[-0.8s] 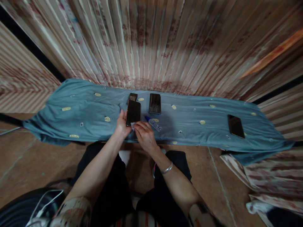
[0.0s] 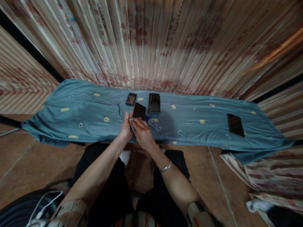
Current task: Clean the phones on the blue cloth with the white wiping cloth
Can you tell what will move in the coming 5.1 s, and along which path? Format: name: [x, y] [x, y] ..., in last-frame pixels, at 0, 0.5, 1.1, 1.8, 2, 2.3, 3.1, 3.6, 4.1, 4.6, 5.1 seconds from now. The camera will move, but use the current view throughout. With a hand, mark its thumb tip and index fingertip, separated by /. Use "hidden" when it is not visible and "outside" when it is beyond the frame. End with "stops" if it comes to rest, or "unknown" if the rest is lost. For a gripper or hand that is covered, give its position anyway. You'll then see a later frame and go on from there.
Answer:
black smartphone: [138, 115] [142, 118] [142, 126] [141, 127] [139, 126] [135, 123] [129, 120] [127, 118] [126, 116] [125, 115] [122, 114]
white wiping cloth: [132, 122] [138, 118] [143, 114] [144, 112] [144, 112] [143, 112] [138, 114] [135, 116] [133, 119] [133, 121] [129, 125]
left hand: [129, 108]/[138, 112] [136, 116]/[140, 117] [142, 119]/[145, 117] [141, 120]/[144, 118] [138, 119]/[142, 117] [132, 118]/[137, 115] [124, 115]/[128, 113] [122, 113]/[126, 112] [121, 112]/[124, 111] [120, 111]/[122, 111] [117, 111]/[119, 111]
right hand: [135, 128]/[129, 121] [141, 124]/[135, 115] [144, 118]/[141, 110] [147, 115]/[143, 107] [147, 115]/[143, 107] [146, 115]/[143, 107] [139, 115]/[137, 109] [137, 119]/[133, 112] [135, 121]/[131, 115] [134, 123]/[130, 117] [131, 127]/[127, 121]

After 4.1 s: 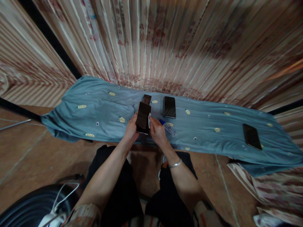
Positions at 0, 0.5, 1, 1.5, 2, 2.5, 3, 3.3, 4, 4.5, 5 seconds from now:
white wiping cloth: [149, 120] [149, 122] [146, 127] [145, 129] [145, 129] [144, 128] [142, 127] [141, 126] [142, 127] [142, 128] [145, 121]
left hand: [139, 114]/[142, 113] [138, 112]/[140, 112] [135, 112]/[137, 112] [135, 111]/[137, 111] [136, 112]/[138, 111] [133, 111]/[136, 111] [134, 114]/[137, 114] [135, 113]/[139, 114] [135, 113]/[142, 112] [137, 112]/[144, 113] [141, 115]/[147, 117]
right hand: [150, 123]/[147, 117] [150, 125]/[146, 119] [148, 129]/[143, 122] [146, 130]/[142, 125] [146, 130]/[142, 126] [145, 131]/[141, 128] [144, 130]/[141, 128] [143, 130]/[139, 128] [143, 130]/[139, 128] [143, 130]/[138, 128] [147, 125]/[142, 120]

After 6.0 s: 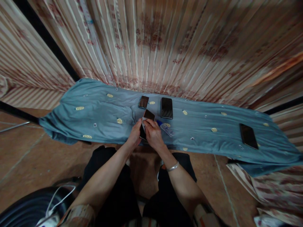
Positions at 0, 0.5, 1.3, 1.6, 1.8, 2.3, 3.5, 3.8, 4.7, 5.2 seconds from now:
black smartphone: [147, 123] [148, 129] [146, 127] [145, 126] [146, 125] [147, 124] [140, 118] [142, 120] [142, 121] [139, 119]
white wiping cloth: [143, 122] [150, 118] [151, 118] [148, 121] [147, 121] [145, 122] [137, 131] [139, 129] [143, 125] [141, 126]
left hand: [143, 118]/[146, 120] [148, 123]/[150, 121] [144, 120]/[147, 118] [142, 119]/[146, 118] [142, 118]/[146, 118] [142, 117]/[147, 119] [131, 113]/[140, 111] [134, 115]/[142, 114] [135, 115]/[143, 115] [131, 113]/[139, 114]
right hand: [146, 126]/[142, 121] [152, 121]/[148, 116] [153, 121]/[148, 116] [150, 123]/[146, 118] [149, 124]/[145, 119] [146, 126]/[142, 120] [141, 134]/[133, 129] [143, 132]/[135, 127] [146, 128]/[141, 122] [144, 130]/[138, 126]

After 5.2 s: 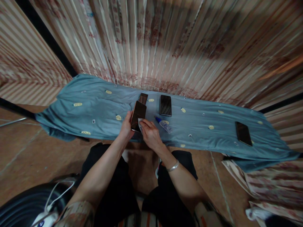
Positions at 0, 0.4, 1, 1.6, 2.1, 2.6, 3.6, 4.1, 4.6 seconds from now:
black smartphone: [138, 116] [137, 115] [139, 116] [142, 119] [144, 122] [145, 124] [146, 128] [145, 126] [145, 124]
white wiping cloth: [140, 123] [139, 126] [141, 124] [145, 120] [148, 117] [151, 116] [150, 115] [146, 117] [143, 119]
left hand: [130, 110]/[138, 111] [129, 109]/[137, 111] [132, 110]/[138, 111] [136, 113]/[142, 113] [139, 115]/[143, 115] [142, 117]/[146, 117] [145, 119]/[149, 118] [142, 117]/[147, 118] [141, 116]/[145, 119]
right hand: [143, 127]/[137, 122] [142, 129]/[135, 126] [143, 127]/[138, 121] [147, 123]/[142, 118] [150, 120]/[146, 115] [153, 118]/[149, 114] [152, 117]/[147, 112] [148, 120]/[143, 114] [146, 123]/[141, 117]

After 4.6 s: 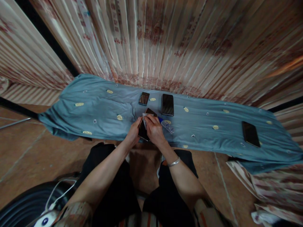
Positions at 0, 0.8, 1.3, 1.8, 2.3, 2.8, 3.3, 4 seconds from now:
black smartphone: [146, 124] [147, 121] [145, 119] [145, 117] [143, 117] [141, 115] [139, 114] [141, 117]
white wiping cloth: [144, 119] [142, 121] [139, 123] [138, 124] [138, 124] [138, 125] [140, 125] [145, 121]
left hand: [142, 116]/[146, 119] [140, 113]/[145, 118] [138, 112]/[146, 114] [136, 111]/[145, 115] [133, 112]/[144, 113] [130, 110]/[141, 110] [128, 107]/[139, 108] [132, 110]/[142, 109]
right hand: [147, 123]/[142, 116] [145, 126]/[138, 120] [142, 129]/[136, 122] [139, 131]/[133, 126] [138, 132]/[132, 129] [140, 131]/[133, 129] [142, 131]/[136, 127] [147, 126]/[141, 123]

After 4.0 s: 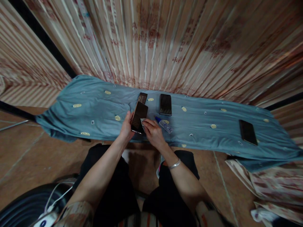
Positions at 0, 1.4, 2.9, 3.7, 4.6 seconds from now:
black smartphone: [139, 117] [147, 125] [147, 128] [146, 131] [144, 121]
white wiping cloth: [143, 122] [145, 118] [152, 114] [151, 111] [156, 113]
left hand: [130, 111]/[140, 110] [143, 116]/[147, 119] [142, 116]/[149, 117] [141, 117]/[151, 120] [134, 111]/[146, 111]
right hand: [145, 126]/[139, 123] [147, 122]/[142, 118] [148, 121]/[142, 117] [154, 114]/[148, 109] [158, 116]/[153, 111]

